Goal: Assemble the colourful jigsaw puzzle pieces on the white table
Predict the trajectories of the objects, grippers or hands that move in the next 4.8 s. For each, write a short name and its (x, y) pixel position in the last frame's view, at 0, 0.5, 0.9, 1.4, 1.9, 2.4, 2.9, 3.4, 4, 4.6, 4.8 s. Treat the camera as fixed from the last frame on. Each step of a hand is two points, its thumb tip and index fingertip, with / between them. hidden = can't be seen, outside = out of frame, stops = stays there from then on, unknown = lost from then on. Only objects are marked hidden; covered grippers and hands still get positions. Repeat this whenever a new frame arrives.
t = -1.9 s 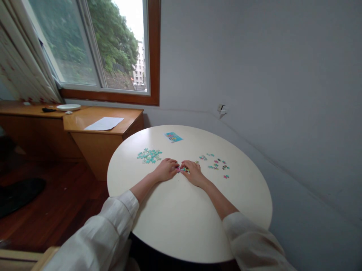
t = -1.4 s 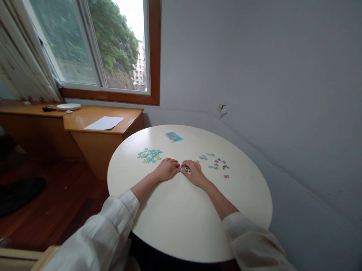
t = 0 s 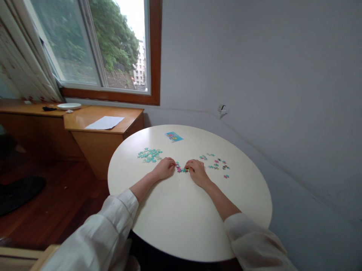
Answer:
small yellow-green puzzle piece: (198, 161) (198, 161) (198, 161) (198, 161) (198, 161) (198, 161) (198, 161) (198, 162) (200, 162) (205, 157) (205, 156)
right hand: (191, 168)/(184, 170) (198, 167)/(191, 166) (204, 166)/(198, 164) (204, 166)/(197, 164) (209, 165)/(202, 163) (206, 166)/(200, 161) (200, 165)/(197, 162) (199, 165)/(198, 163) (199, 165)/(199, 164) (203, 157)/(203, 155) (204, 157)/(203, 155)

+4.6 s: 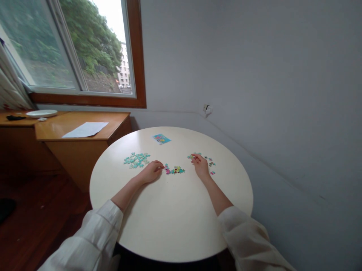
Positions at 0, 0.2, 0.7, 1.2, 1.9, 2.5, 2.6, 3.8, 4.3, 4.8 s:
small yellow-green puzzle piece: (192, 157) (192, 156) (190, 159) (187, 163) (188, 166) stops
left hand: (160, 170)/(165, 170) (160, 170)/(165, 169) (160, 169)/(165, 169) (159, 169)/(164, 169) (159, 170)/(164, 169) (159, 170)/(164, 169) (159, 170)/(164, 169) (160, 169)/(164, 170) (158, 168)/(162, 168) (158, 160)/(162, 160)
right hand: (191, 157)/(191, 155) (192, 157)/(191, 155) (190, 161)/(187, 161) (190, 165)/(185, 165) (189, 166)/(187, 166) (208, 159)/(204, 157) (208, 160)/(204, 158) (194, 163)/(193, 161) stops

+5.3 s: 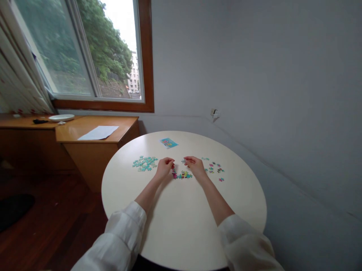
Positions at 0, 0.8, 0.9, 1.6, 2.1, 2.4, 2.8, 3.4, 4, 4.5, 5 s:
left hand: (173, 160)/(175, 161) (180, 168)/(181, 166) (179, 168)/(181, 166) (178, 168)/(177, 168) (178, 167)/(177, 165) (177, 168)/(177, 166) (175, 170)/(178, 166) (175, 169)/(178, 166) (176, 166)/(178, 165) (177, 165)/(177, 168) (176, 164)/(177, 168)
right hand: (185, 160)/(184, 160) (181, 166)/(180, 164) (181, 165)/(180, 163) (181, 166)/(178, 164) (181, 166)/(179, 164) (181, 166)/(179, 164) (181, 167)/(178, 165) (181, 167)/(178, 166) stops

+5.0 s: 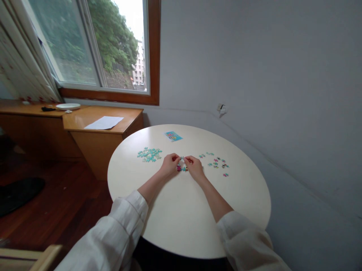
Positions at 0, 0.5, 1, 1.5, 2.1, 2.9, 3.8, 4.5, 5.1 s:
small teal puzzle piece: (184, 158) (183, 158) (183, 159) (183, 159) (183, 159) (184, 159) (199, 156) hidden hidden
right hand: (184, 159)/(183, 161) (184, 159)/(183, 162) (183, 159)/(184, 163) (183, 159)/(184, 164) (183, 159)/(183, 163) (185, 158)/(184, 162) (201, 157)/(198, 159) (206, 160)/(205, 163) (203, 160)/(203, 163)

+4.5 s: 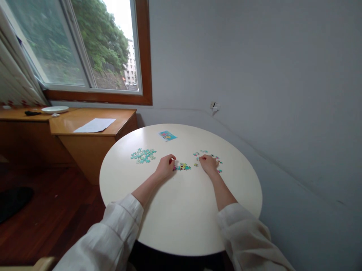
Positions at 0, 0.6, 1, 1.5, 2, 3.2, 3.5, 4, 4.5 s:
small blue-green puzzle piece: (197, 154) (197, 154) (197, 154) (197, 154) hidden (201, 158) (201, 158) (196, 154) (185, 156)
right hand: (201, 158)/(200, 161) (198, 159)/(198, 162) (198, 159)/(199, 162) (199, 159)/(200, 161) (197, 157)/(197, 152) (201, 159)/(202, 158) (202, 159)/(200, 159) (198, 156)/(195, 155) (184, 160)/(184, 156)

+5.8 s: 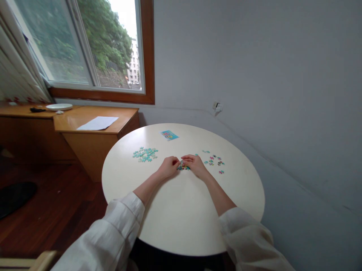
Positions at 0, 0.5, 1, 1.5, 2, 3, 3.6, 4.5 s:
small blue-green puzzle piece: (182, 160) (182, 161) (182, 160) (182, 161) (181, 160) (181, 163) (180, 166) (179, 166)
right hand: (182, 163)/(181, 159) (181, 164)/(181, 162) (181, 163)/(182, 162) (181, 163)/(181, 162) (180, 166)/(180, 161) (179, 166)/(179, 165) (180, 168)/(179, 168) (180, 169)/(179, 169)

